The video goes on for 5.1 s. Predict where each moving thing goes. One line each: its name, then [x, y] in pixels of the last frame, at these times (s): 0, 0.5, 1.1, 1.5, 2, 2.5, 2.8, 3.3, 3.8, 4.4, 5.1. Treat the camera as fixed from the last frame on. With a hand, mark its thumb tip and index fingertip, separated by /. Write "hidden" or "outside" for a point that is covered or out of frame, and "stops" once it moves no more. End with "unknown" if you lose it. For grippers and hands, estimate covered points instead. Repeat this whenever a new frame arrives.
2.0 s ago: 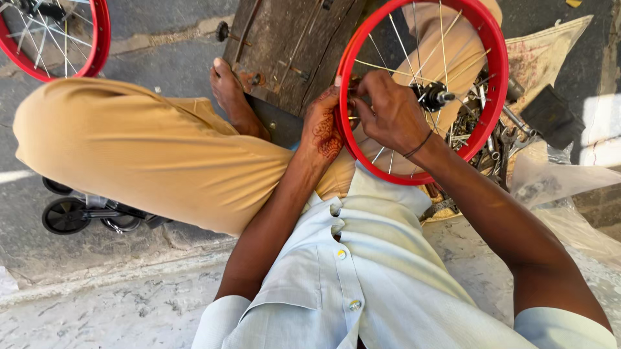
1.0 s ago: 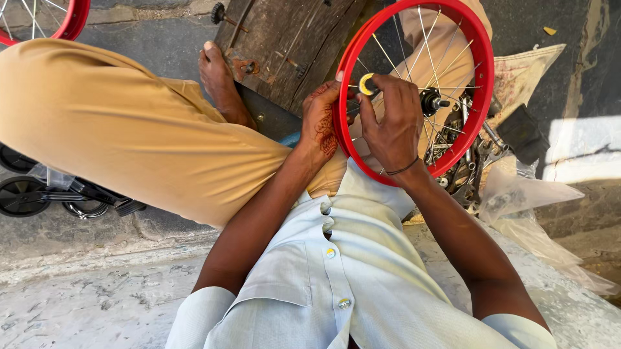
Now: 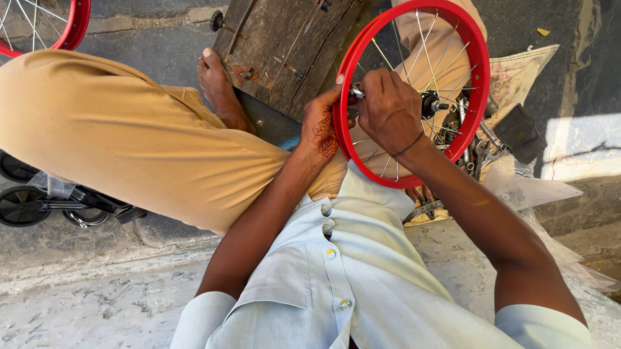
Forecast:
round metal spoke wrench: [358, 92] [364, 89] [365, 88] [361, 81] [358, 88] [334, 86] [339, 87] [348, 87] [346, 87] [369, 101] [359, 86]
left hand: [336, 83]/[349, 92] [339, 72]/[352, 88] [330, 51]/[343, 87] [320, 79]/[334, 88] [318, 80]/[330, 83] [314, 79]/[319, 92] [310, 81]/[328, 85] [319, 74]/[336, 88] [323, 83]/[334, 90] [326, 72]/[337, 84] [332, 80]/[344, 86]
right hand: [366, 96]/[367, 87] [361, 107]/[372, 98] [358, 109]/[367, 103] [352, 90]/[363, 75] [356, 95]/[361, 79] [335, 96]/[351, 76] [342, 94]/[346, 79] [345, 94]/[356, 81] [348, 94]/[357, 86] [364, 112]/[375, 100] [349, 104]/[356, 79]

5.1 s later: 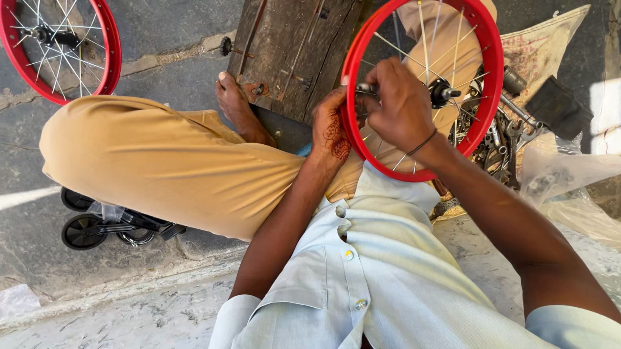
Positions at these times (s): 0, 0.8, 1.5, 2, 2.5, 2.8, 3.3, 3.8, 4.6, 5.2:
round metal spoke wrench: [366, 88] [366, 97] [364, 97] [374, 101] [359, 90] [361, 88] [359, 93] [361, 88] [367, 90] [367, 96]
left hand: [340, 86]/[353, 89] [345, 90]/[360, 92] [338, 57]/[351, 78] [330, 87]/[337, 97] [334, 88]/[346, 93] [335, 86]/[348, 85] [338, 88]/[345, 89] [338, 85]/[350, 90] [338, 57]/[347, 76] [342, 86]/[354, 94]
right hand: [357, 108]/[363, 82] [374, 115]/[366, 92] [359, 114]/[367, 107] [368, 117]/[375, 106] [355, 108]/[349, 78] [359, 107]/[364, 91] [356, 98]/[369, 79] [358, 98]/[370, 86] [357, 101]/[365, 94] [367, 117]/[367, 88]

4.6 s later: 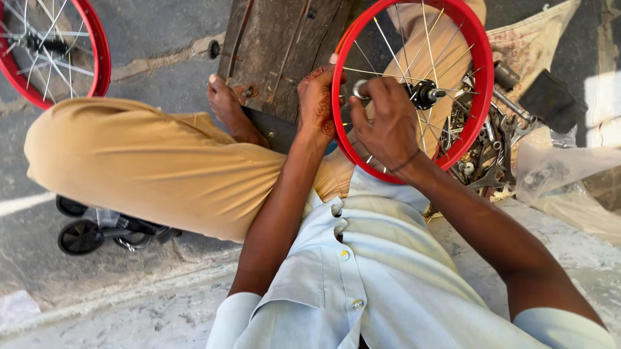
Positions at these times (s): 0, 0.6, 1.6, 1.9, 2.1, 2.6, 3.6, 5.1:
left hand: [332, 56]/[342, 75] [337, 85]/[350, 93] [343, 84]/[355, 85] [342, 82]/[357, 87] [341, 84]/[352, 94] [345, 89]/[355, 92] [339, 95]/[349, 97] [337, 92]/[351, 98]
right hand: [352, 101]/[359, 94] [362, 117]/[361, 87] [370, 104]/[373, 91] [366, 94]/[373, 84] [360, 109]/[365, 76] [362, 104]/[367, 86] [358, 99]/[365, 75] [359, 107]/[369, 85]

